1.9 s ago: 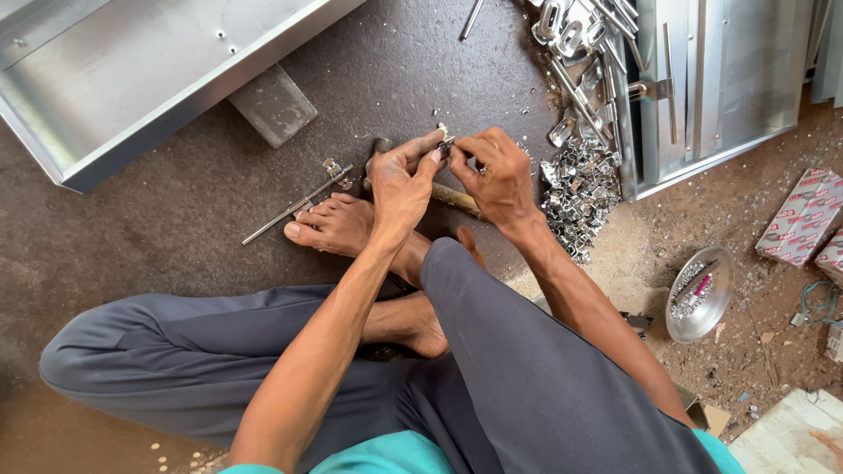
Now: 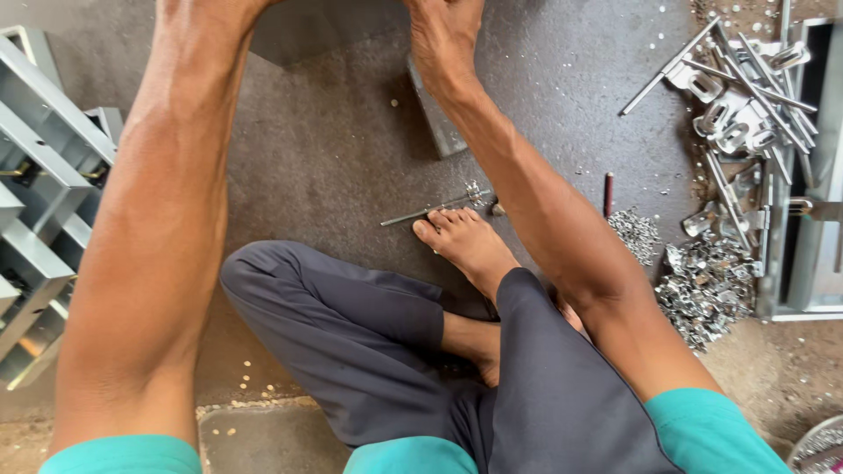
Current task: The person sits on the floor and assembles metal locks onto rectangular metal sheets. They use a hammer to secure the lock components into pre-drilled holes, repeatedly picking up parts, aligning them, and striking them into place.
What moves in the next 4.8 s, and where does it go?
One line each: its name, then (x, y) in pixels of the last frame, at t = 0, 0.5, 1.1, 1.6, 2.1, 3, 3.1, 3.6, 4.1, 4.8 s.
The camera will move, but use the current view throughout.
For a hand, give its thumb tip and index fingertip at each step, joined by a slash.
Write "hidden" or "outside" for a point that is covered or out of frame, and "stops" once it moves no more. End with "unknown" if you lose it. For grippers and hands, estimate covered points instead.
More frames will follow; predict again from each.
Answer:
shallow metal tray panel: hidden (450, 7) (449, 76) (436, 106) (437, 115) (455, 120) (451, 120) (439, 92) (459, 28) (469, 78)
wooden-handled hammer: (503, 212) (503, 212) (503, 212) (503, 212) (526, 219) (710, 247) (484, 174) (543, 208) (484, 175) (484, 175)

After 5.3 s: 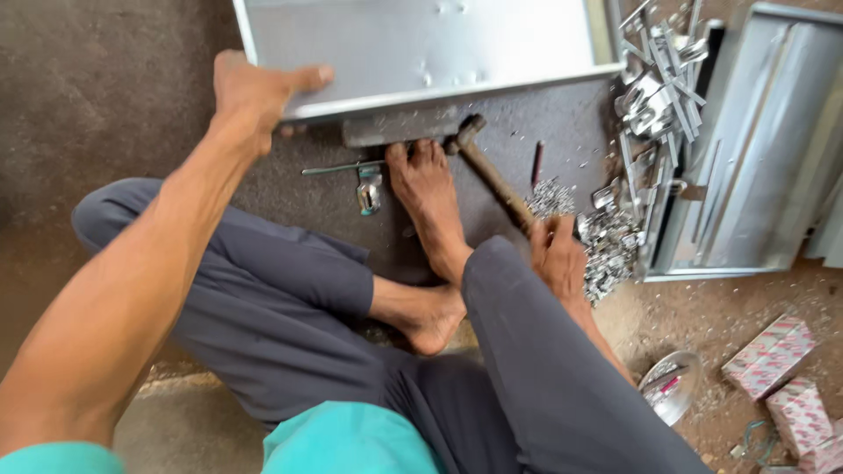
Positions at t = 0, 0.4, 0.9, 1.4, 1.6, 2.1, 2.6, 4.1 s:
shallow metal tray panel: (428, 46) (434, 52) (441, 60) (443, 41) outside outside (479, 24) (408, 77)
wooden-handled hammer: (498, 182) (508, 205) (684, 201) (488, 138) (512, 168) (487, 176) (530, 213) (530, 213)
sliding latch bolt with handle: (366, 176) (366, 176) (366, 176) (366, 176) (366, 176) (366, 176) (366, 176) (412, 173)
small metal lock bracket: hidden hidden hidden hidden hidden hidden outside (369, 48)
left hand: (323, 69)/(301, 80) (325, 80)/(298, 62) (327, 74)/(302, 53) (329, 71)/(299, 49) (305, 52)/(252, 31) outside (364, 155)/(359, 132) (381, 177)/(377, 165)
right hand: (528, 226)/(544, 218) (526, 244)/(529, 235) (531, 220)/(530, 214) (506, 221)/(514, 226) (518, 219)/(528, 227) (488, 222)/(490, 207) (669, 155)/(617, 124) (592, 163)/(593, 163)

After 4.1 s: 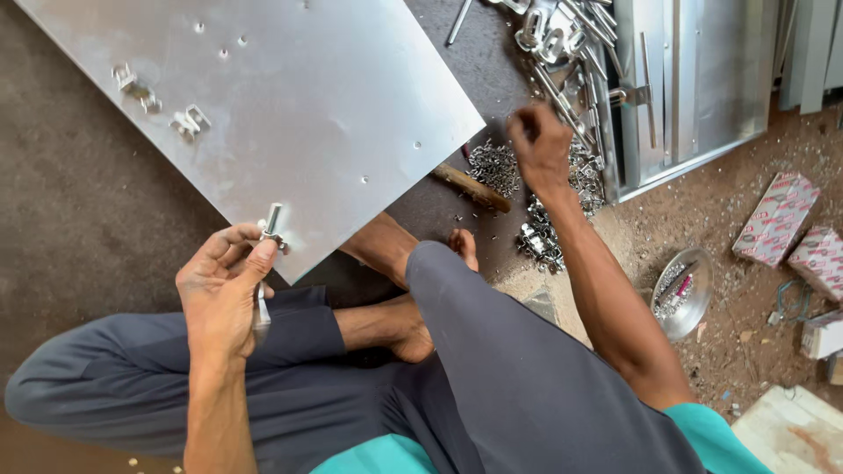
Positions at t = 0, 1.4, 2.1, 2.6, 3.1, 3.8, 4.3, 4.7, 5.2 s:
shallow metal tray panel: (263, 99) (263, 99) (263, 99) (263, 99) (263, 99) (218, 103) (157, 12) (212, 51) (195, 48)
sliding latch bolt with handle: (266, 257) (96, 129) (122, 116) (97, 126) (117, 129) (111, 105) (223, 148) (297, 177) (291, 133)
small metal bolt guide: (274, 241) (165, 83) (188, 73) (172, 82) (183, 79) (162, 27) hidden hidden hidden
left hand: (269, 245)/(263, 232) (167, 87)/(151, 71) (180, 81)/(158, 79) (170, 80)/(156, 68) (168, 78)/(168, 65) (175, 258)/(40, 114) (189, 189)/(200, 127) (255, 227)/(254, 204) (174, 124)/(196, 88)
right hand: (512, 117)/(514, 115) (190, 42)/(196, 34) (179, 48)/(184, 44) (183, 80)/(178, 73) (185, 80)/(195, 33) (209, 47)/(193, 6) (328, 91)/(288, 59) (322, 82)/(258, 80) (288, 106)/(266, 98)

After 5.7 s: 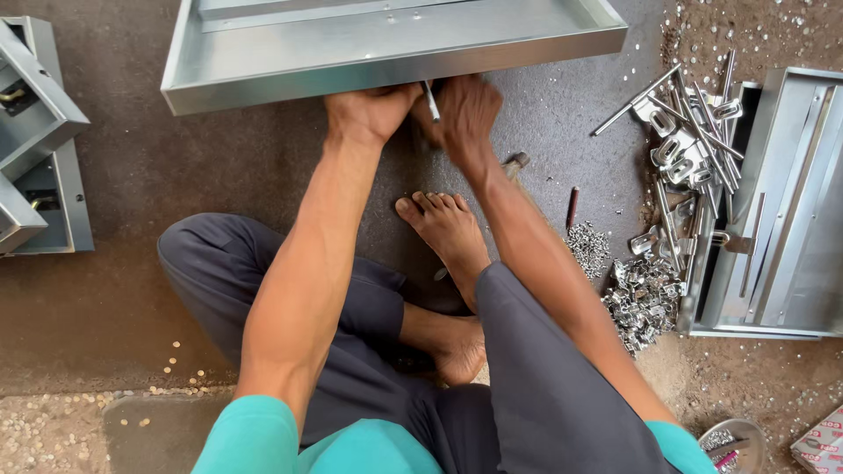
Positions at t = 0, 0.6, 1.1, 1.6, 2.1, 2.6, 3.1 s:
shallow metal tray panel: (395, 33) (384, 119) (395, 125) (394, 126) (399, 109) (439, 116) (432, 119)
wooden-handled hammer: (524, 184) (536, 213) (485, 165) (499, 156) (513, 147) (585, 123) (557, 111)
sliding latch bolt with handle: (431, 100) (426, 218) (431, 214) (428, 209) (430, 219) (465, 220) (469, 212)
left hand: (342, 44)/(380, 27) (420, 180)/(412, 166) (413, 152)/(408, 146) (402, 146)/(403, 142) (388, 147)/(404, 141) (399, 167)/(426, 158) (442, 236)/(452, 182)
right hand: (416, 82)/(445, 94) (545, 252)/(562, 253) (505, 229)/(501, 237) (485, 212)/(493, 219) (478, 204)/(501, 194) (529, 197)/(555, 187) (527, 193)/(551, 183)

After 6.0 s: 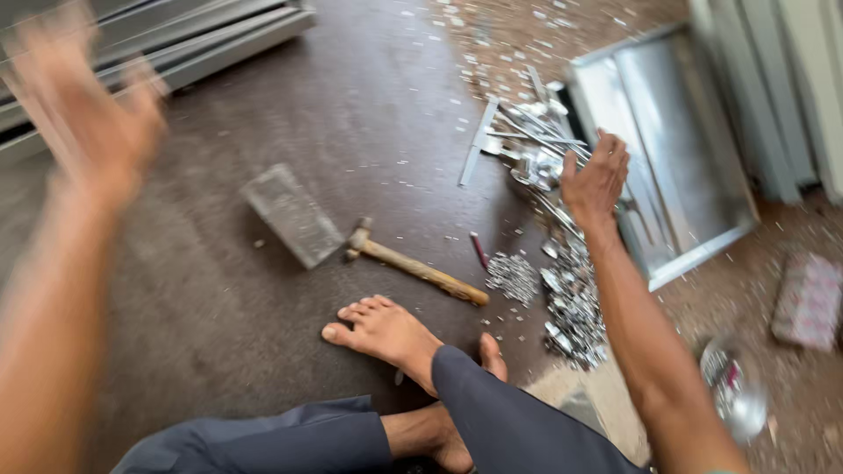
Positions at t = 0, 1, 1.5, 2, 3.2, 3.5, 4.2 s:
shallow metal tray panel: (665, 151) (665, 151) (659, 186) (721, 190) (288, 213) (303, 214) (305, 214)
wooden-handled hammer: (415, 267) (415, 267) (415, 267) (415, 267) (401, 317) (484, 310) (484, 310)
rectangular steel block: (292, 216) (346, 227) (356, 239) (368, 251) (349, 271) hidden hidden
left hand: (152, 59)/outside (342, 271)/(329, 192) (335, 285)/(356, 208) (362, 296)/(372, 211) (217, 290)/(226, 280) (248, 312)/(243, 293) (265, 325)/(273, 319)
right hand: (570, 157)/(595, 135) (566, 194)/(579, 177) (542, 195)/(548, 168) (354, 341)/(333, 325) (398, 325)/(405, 286) (457, 287)/(467, 265) (512, 251)/(518, 245)

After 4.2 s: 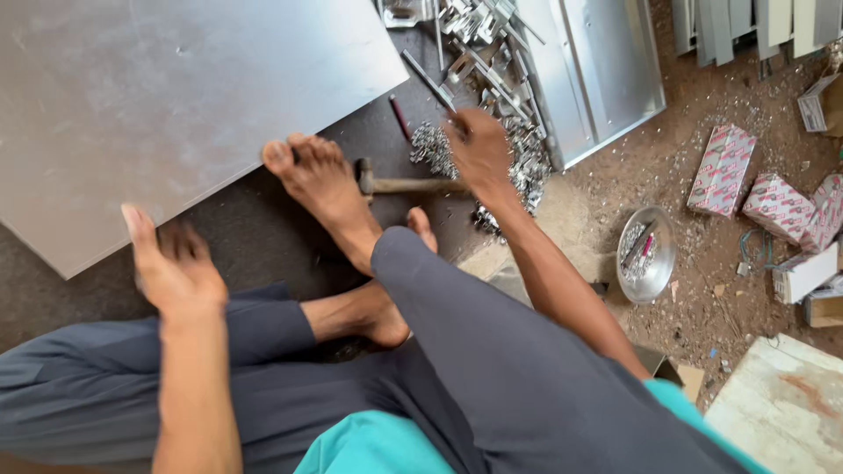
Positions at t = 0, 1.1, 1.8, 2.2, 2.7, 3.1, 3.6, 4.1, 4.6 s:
wooden-handled hammer: (415, 186) (415, 186) (442, 167) (462, 216) (485, 219) (485, 219) (485, 219) (485, 219) hidden
bunch of small metal brackets: hidden (484, 178) (368, 135) (392, 154) (411, 164) (428, 173) (194, 90) stops
thin steel rod: (428, 82) (428, 82) (428, 82) (428, 82) (428, 82) (428, 82) (437, 83) (341, 65) (321, 45)
small shiny lock piece: hidden hidden hidden hidden hidden hidden hidden (367, 95) (321, 117)
left hand: (143, 214)/(156, 209) (483, 186)/(490, 164) (364, 139)/(357, 126) (397, 148)/(398, 136) (453, 154)/(456, 146) (438, 142)/(441, 147) (197, 53)/(191, 68) (185, 129)/(169, 103) (233, 110)/(228, 95)
right hand: (441, 124)/(449, 119) (500, 186)/(503, 169) (443, 199)/(443, 172) (474, 239)/(480, 207) (493, 195)/(501, 181) (469, 145)/(469, 144) (478, 69)/(446, 70) (370, 95)/(371, 102) (325, 108)/(311, 117)

